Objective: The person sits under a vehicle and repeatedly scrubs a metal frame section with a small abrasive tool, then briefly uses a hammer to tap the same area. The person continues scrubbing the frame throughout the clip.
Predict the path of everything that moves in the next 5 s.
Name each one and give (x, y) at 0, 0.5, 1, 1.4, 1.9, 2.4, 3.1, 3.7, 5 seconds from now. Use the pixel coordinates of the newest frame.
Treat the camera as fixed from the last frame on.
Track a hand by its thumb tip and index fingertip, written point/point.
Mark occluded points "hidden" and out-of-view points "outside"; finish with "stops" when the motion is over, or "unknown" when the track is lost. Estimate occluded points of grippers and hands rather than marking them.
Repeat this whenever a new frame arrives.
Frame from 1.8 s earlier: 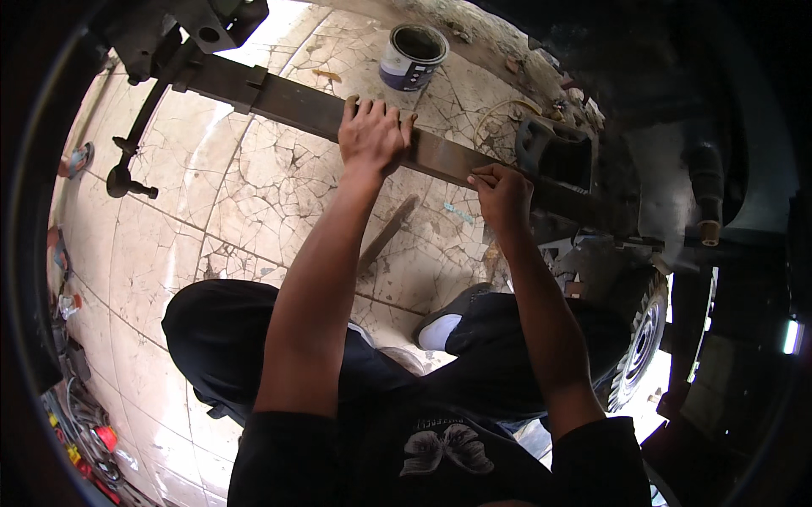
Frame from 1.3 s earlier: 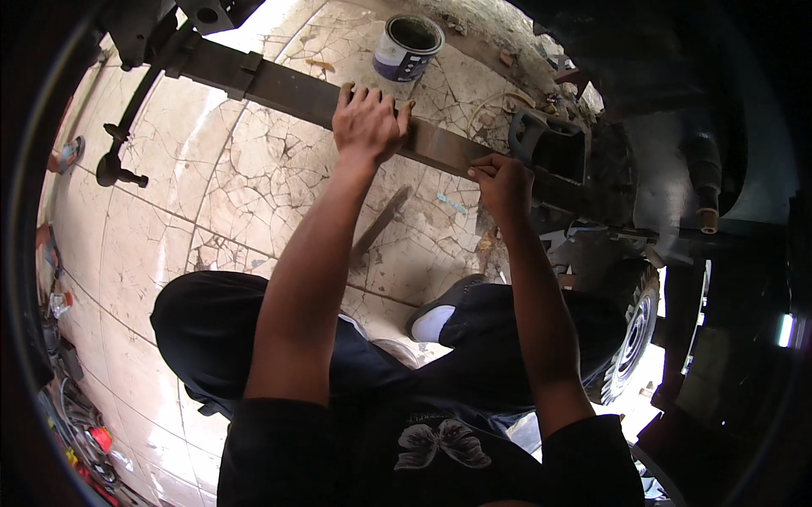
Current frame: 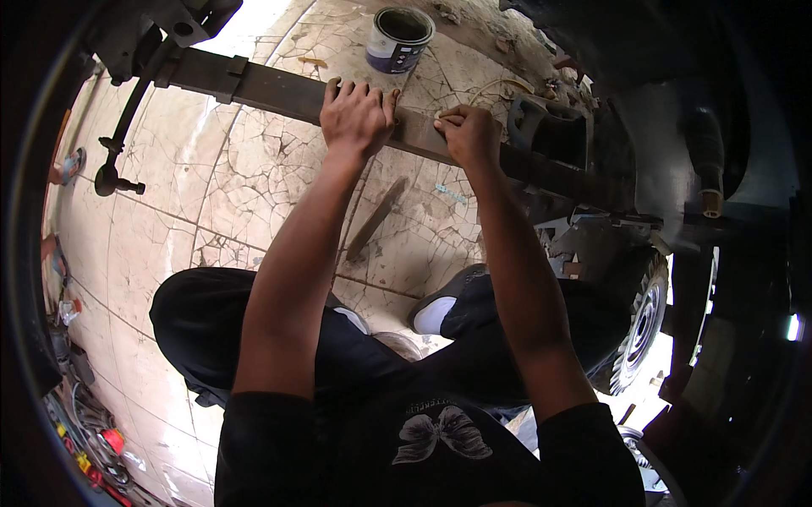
small folded sandpaper piece: (439, 118) (442, 119) (454, 130) (466, 146) (463, 146) (459, 146) (434, 120) (447, 126) (443, 133)
right hand: (438, 129)/(445, 126) (441, 124)/(448, 124) (448, 132)/(456, 131) (462, 147)/(470, 142) (460, 148)/(468, 145) (456, 151)/(462, 144) (427, 123)/(434, 119) (444, 129)/(453, 126) (441, 136)/(448, 133)

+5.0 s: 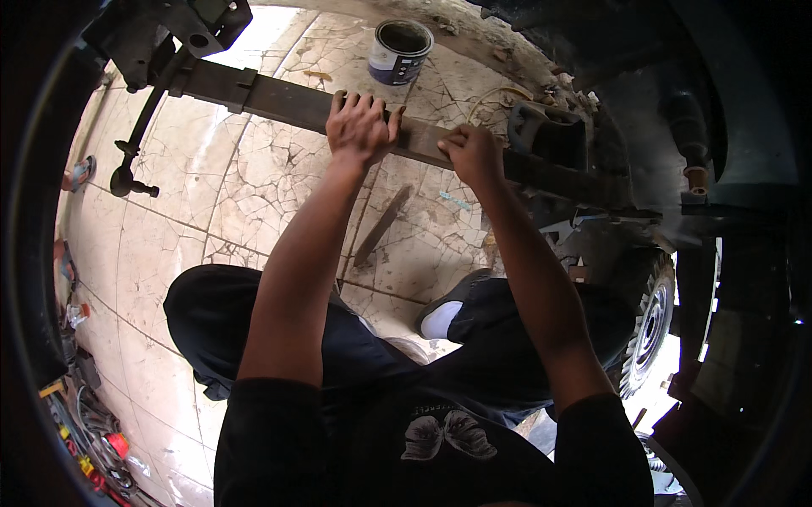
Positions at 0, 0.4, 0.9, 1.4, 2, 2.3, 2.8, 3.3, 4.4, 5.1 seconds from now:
small folded sandpaper piece: (443, 141) (441, 150) (474, 161) (456, 208) (446, 225) (459, 226) (450, 216) (453, 214) (465, 227) (462, 226)
left hand: (398, 109)/(379, 109) (392, 109)/(375, 109) (396, 107)/(378, 111) (410, 105)/(400, 99) (438, 226)/(431, 213) (449, 229)/(449, 214) (441, 225)/(438, 217) (440, 223)/(447, 203) (441, 210)/(461, 220) (457, 234)/(461, 224)
right hand: (441, 143)/(447, 141) (435, 153)/(441, 151) (471, 157)/(476, 150) (467, 213)/(460, 208) (462, 225)/(450, 215) (473, 227)/(461, 216) (456, 230)/(462, 216) (459, 227)/(463, 212) (482, 220)/(476, 211) (469, 233)/(460, 221)

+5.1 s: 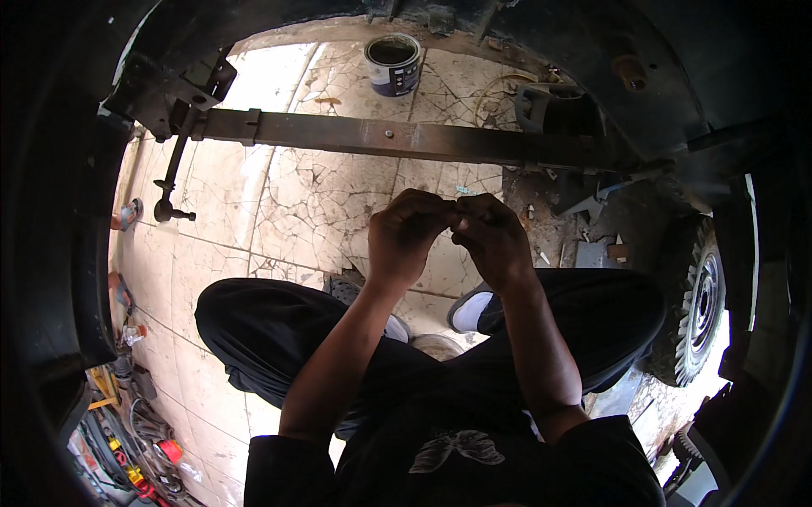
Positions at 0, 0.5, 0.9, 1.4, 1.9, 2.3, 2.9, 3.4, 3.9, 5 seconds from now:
small folded sandpaper piece: (453, 209) (464, 169) (470, 147) (439, 127) (435, 122) (449, 136) (425, 121) (429, 119) (432, 121) (470, 145)
left hand: (449, 217)/(450, 207) (430, 146)/(432, 139) (383, 118)/(378, 106) (388, 118)/(382, 111) (391, 117)/(382, 121) stops
right hand: (461, 214)/(453, 205) (491, 170)/(489, 165) (470, 152)/(470, 140) (432, 133)/(439, 129) (428, 126)/(432, 120) (446, 139)/(453, 134) (419, 126)/(429, 121) (427, 123)/(435, 119) (430, 123)/(439, 120) (464, 147)/(470, 145)

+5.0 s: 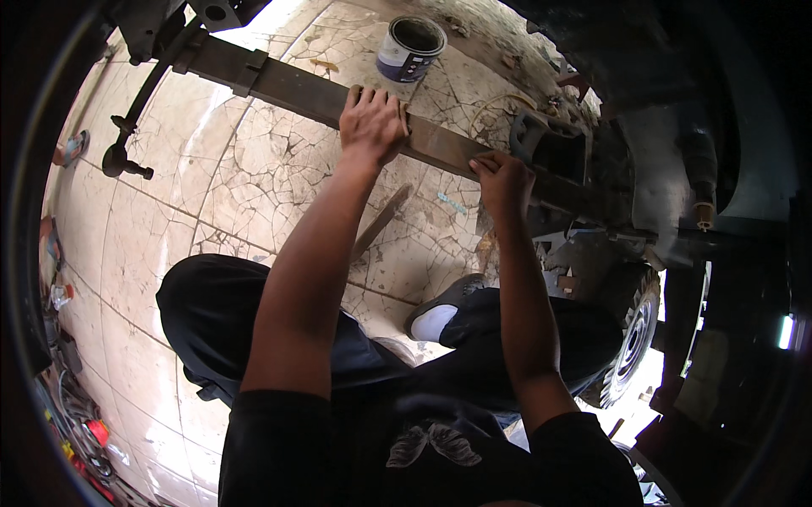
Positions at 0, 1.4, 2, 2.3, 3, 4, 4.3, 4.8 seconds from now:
small folded sandpaper piece: (476, 160) (449, 127) (466, 136) (446, 127) (437, 120) (443, 132) (451, 123) (450, 130)
right hand: (469, 160)/(475, 160) (444, 129)/(452, 128) (455, 138)/(460, 133) (445, 134)/(450, 128) (436, 128)/(441, 122) (449, 134)/(453, 126) (449, 130)/(454, 124) (443, 135)/(450, 130)

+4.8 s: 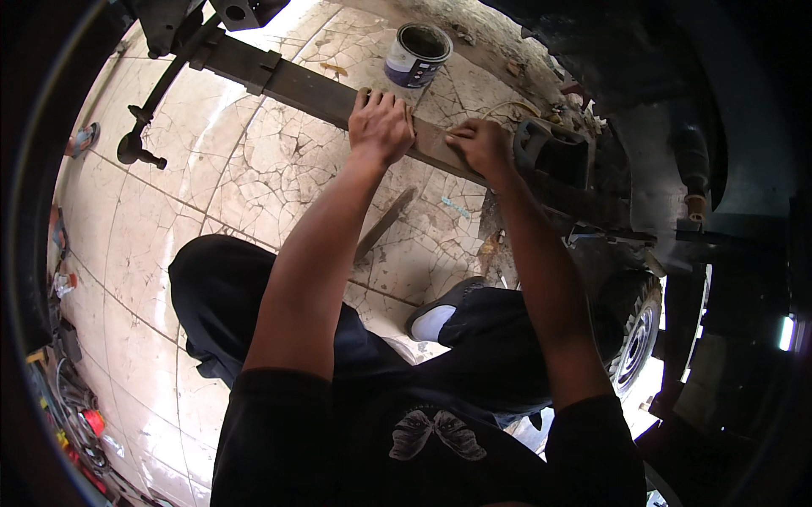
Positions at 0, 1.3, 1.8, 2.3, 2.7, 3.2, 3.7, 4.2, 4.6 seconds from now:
small folded sandpaper piece: (450, 133) (473, 163) (478, 167) (477, 166) (439, 154) (459, 156) (461, 154) (448, 151) (457, 148)
right hand: (443, 138)/(450, 133) (466, 167)/(469, 161) (472, 171)/(476, 163) (472, 169)/(476, 163) (440, 156)/(445, 147) (457, 161)/(464, 153) (461, 158)/(466, 150) (447, 154)/(452, 147) (459, 153)/(466, 148)

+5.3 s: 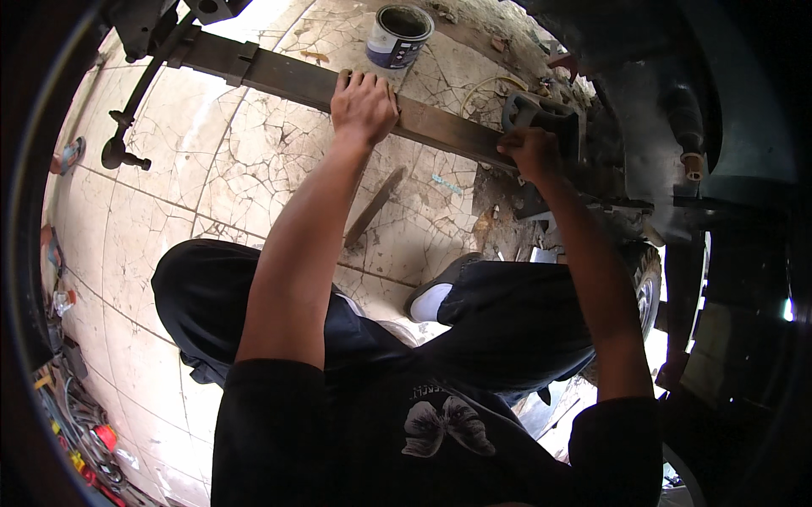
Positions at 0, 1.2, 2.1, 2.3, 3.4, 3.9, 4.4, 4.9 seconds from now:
small folded sandpaper piece: (502, 144) (477, 146) (497, 147) (447, 133) (484, 133) (457, 190) (412, 208) (428, 224)
wooden-handled wire brush: (376, 205) (376, 205) (376, 205) (376, 205) (376, 205) (376, 205) (373, 201) (394, 221)
left hand: (390, 86)/(380, 88) (394, 93)/(378, 84) (396, 93)/(381, 86) (396, 92)/(381, 85) (395, 93)/(379, 86) (395, 91)/(389, 85) (369, 233)/(355, 192) (393, 227)/(381, 212)
right hand: (497, 146)/(504, 140) (474, 144)/(479, 145) (489, 143)/(494, 146) (447, 133)/(454, 136) (482, 129)/(487, 132) (450, 187)/(452, 184) (415, 210)/(416, 210) (424, 233)/(434, 224)

